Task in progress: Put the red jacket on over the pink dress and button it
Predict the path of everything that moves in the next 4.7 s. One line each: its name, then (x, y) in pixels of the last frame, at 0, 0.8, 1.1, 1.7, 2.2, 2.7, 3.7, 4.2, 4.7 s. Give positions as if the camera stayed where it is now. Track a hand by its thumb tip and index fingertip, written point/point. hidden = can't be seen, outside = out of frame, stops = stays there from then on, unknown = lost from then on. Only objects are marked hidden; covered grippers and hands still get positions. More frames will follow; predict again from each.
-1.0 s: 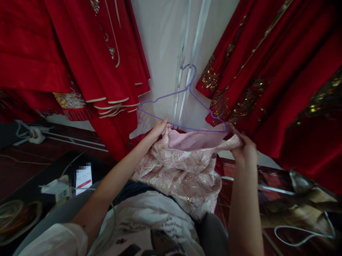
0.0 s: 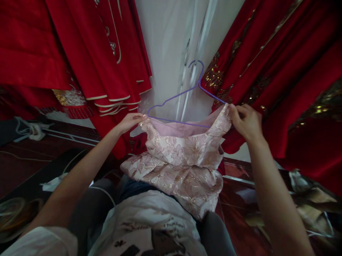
red buttoned jacket: (138, 144) (138, 144) (138, 144) (138, 144) (143, 138) (138, 117) (159, 115) (154, 129) hidden
left hand: (148, 119)/(147, 120) (154, 102)/(153, 105) (143, 110)/(143, 112) (151, 108)/(151, 114) (149, 128)/(147, 131) (134, 89)/(133, 92) (161, 120)/(160, 115) (165, 107)/(163, 104) unknown
right hand: (231, 107)/(232, 117) (231, 108)/(232, 116) (233, 107)/(234, 114) (225, 109)/(226, 120) (225, 109)/(227, 120) (225, 109)/(226, 119) (221, 111)/(221, 115) stops

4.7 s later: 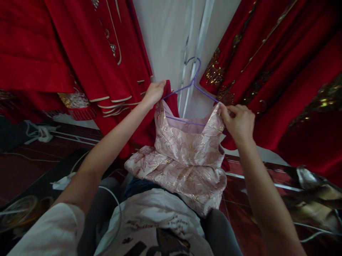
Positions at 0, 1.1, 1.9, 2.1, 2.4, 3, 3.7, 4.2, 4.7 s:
pink brocade dress: (186, 161) (193, 165) (189, 160) (188, 159) (185, 159) (178, 171) stops
red buttoned jacket: hidden (162, 130) (161, 134) (159, 131) (157, 130) (164, 119) (180, 114) (184, 117) (189, 129)
purple clothes hanger: (191, 98) (192, 99) (193, 99) (193, 99) (191, 99) (191, 98) (194, 87) stops

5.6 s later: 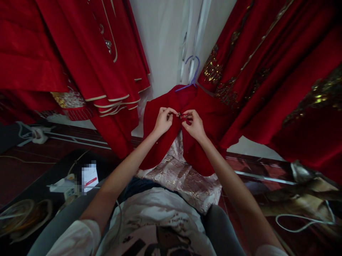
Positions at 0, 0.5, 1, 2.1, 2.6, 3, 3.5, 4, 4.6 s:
left hand: (175, 114)/(176, 113) (167, 119)/(175, 111) (171, 118)/(174, 117) (183, 117)/(185, 116) (184, 118)/(185, 117) (183, 118)/(185, 117) (184, 120)/(186, 120) (164, 124)/(163, 117) (161, 129)/(158, 126)
right hand: (185, 123)/(185, 115) (192, 122)/(194, 116) (191, 122)/(193, 116) (189, 116)/(188, 114) (189, 116)/(186, 112) (187, 117)/(186, 112) (186, 118)/(187, 114) (190, 135)/(194, 129) (173, 138)/(174, 131)

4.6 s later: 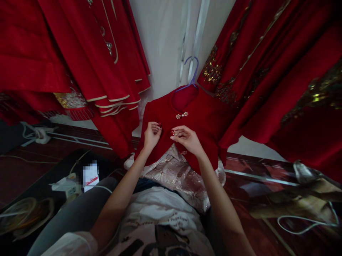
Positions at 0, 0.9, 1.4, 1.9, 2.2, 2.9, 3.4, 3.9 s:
left hand: (161, 129)/(158, 125) (163, 127)/(162, 124) (164, 128)/(163, 126) (161, 150)/(158, 146) (161, 149)/(160, 146) (167, 149)/(168, 146) stops
right hand: (172, 137)/(173, 130) (166, 125)/(164, 124) (166, 125)/(164, 124) (180, 146)/(180, 144) (179, 149)/(179, 144) (171, 148)/(170, 144) (178, 146)/(175, 143) (173, 145)/(171, 144)

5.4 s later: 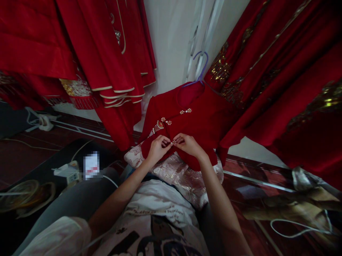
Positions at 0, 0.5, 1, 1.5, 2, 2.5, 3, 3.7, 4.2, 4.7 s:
pink brocade dress: (178, 174) (178, 174) (178, 174) (178, 174) (178, 174) (178, 174) (178, 174) (178, 174) (185, 153) (185, 153)
red buttoned jacket: (184, 127) (184, 127) (185, 127) (186, 127) (188, 128) (187, 127) (184, 125) (194, 105) (144, 126) (152, 131)
left hand: (172, 144)/(170, 143) (172, 145)/(171, 144) (167, 123)/(169, 120) (171, 121)/(174, 122) (189, 112)/(187, 109) (186, 111)/(189, 114) (169, 103)/(166, 89) (161, 93)/(162, 94) (158, 100)/(156, 105) (161, 90)/(161, 95)
right hand: (175, 144)/(174, 141) (174, 144)/(173, 142) (179, 145)/(178, 144) (178, 145)/(177, 143) (190, 148)/(187, 144) (197, 130)/(195, 127) (178, 101)/(198, 95) (226, 97)/(229, 98) (241, 103)/(235, 112) (242, 111)/(240, 110)

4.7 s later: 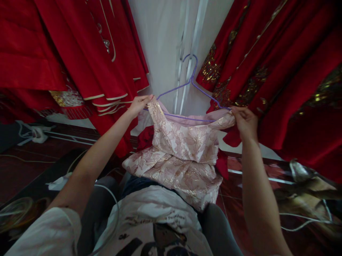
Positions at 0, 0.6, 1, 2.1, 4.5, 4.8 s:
left hand: (153, 95)/(154, 100) (167, 124)/(168, 124) (180, 126)/(178, 126) (181, 131)/(180, 130) (149, 131)/(149, 129) (147, 118)/(147, 119)
right hand: (235, 110)/(233, 109) (221, 124)/(219, 122) (231, 125)/(230, 124) (218, 101)/(218, 99) (222, 101)/(222, 106) (220, 100)/(222, 106)

